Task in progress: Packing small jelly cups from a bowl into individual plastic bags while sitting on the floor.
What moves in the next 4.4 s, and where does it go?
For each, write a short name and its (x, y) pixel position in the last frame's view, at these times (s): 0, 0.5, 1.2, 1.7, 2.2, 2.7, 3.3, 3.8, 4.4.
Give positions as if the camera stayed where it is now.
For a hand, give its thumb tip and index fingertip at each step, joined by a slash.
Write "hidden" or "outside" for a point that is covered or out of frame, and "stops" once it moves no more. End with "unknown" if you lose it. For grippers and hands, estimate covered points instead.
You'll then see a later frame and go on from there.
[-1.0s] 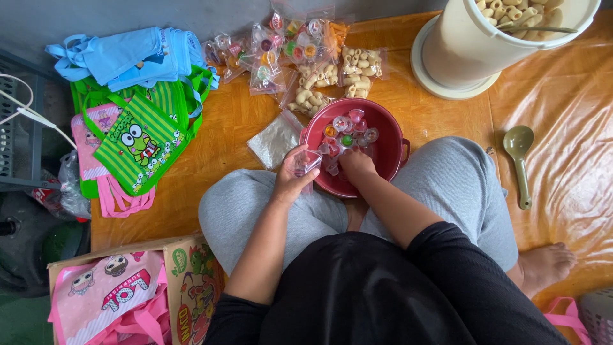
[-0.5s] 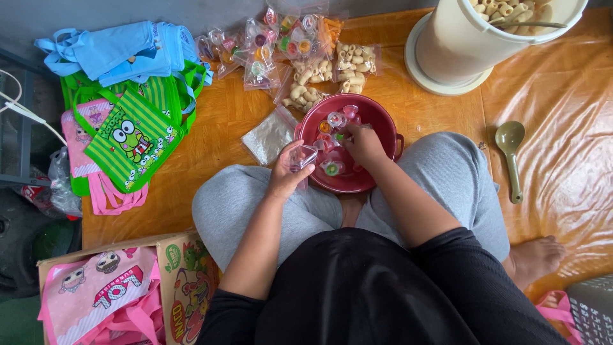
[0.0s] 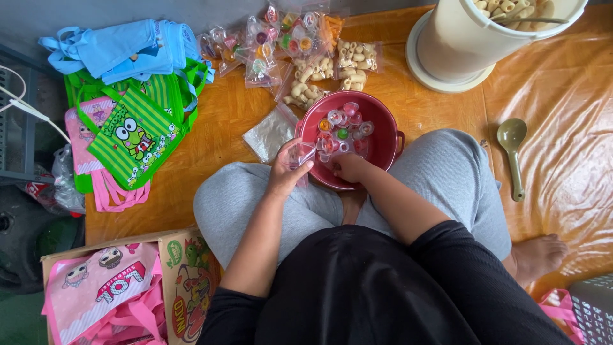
clear plastic zip bag: (301, 158) (301, 161) (317, 171) (315, 168) (317, 174) (319, 175) (311, 175) (304, 48) (291, 30)
green jelly cup: (334, 167) (300, 166) (325, 181) (321, 180) (319, 183) (320, 184) (319, 185) (298, 44) (296, 32)
left hand: (314, 165)/(300, 139) (321, 170)/(305, 141) (315, 164)/(310, 158) (302, 156)/(301, 154) (315, 164)/(313, 161) (319, 165)/(319, 162) (298, 158)/(300, 158) (282, 155)/(281, 151) (272, 140)/(250, 130)
right hand: (334, 175)/(332, 169) (312, 145)/(303, 139) (332, 170)/(338, 167) (337, 159)/(337, 146) (326, 171)/(327, 161) (326, 169)/(327, 166) (328, 180)/(339, 189) (339, 92)/(338, 58) (366, 143)/(364, 139)

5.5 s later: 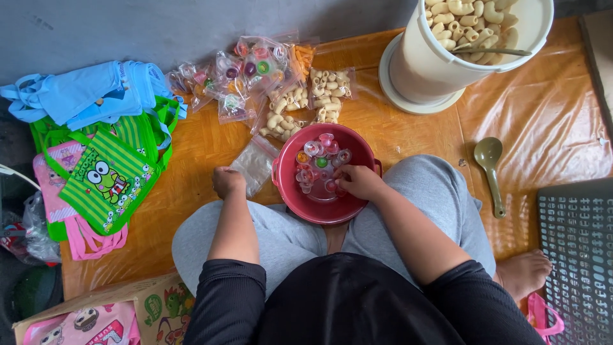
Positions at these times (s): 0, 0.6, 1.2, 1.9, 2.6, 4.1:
clear plastic zip bag: (252, 165) (227, 158) (303, 210) (302, 222) (296, 244) (287, 192)
left hand: (229, 171)/(229, 170) (205, 166)/(205, 162) (293, 218)/(272, 193) (248, 219)/(291, 213) (310, 250)/(309, 212) (302, 202)/(283, 175)
right hand: (336, 182)/(335, 178) (338, 183)/(337, 179) (313, 217)/(309, 187) (324, 208)/(324, 201) (306, 258)/(297, 253) (331, 193)/(332, 183)

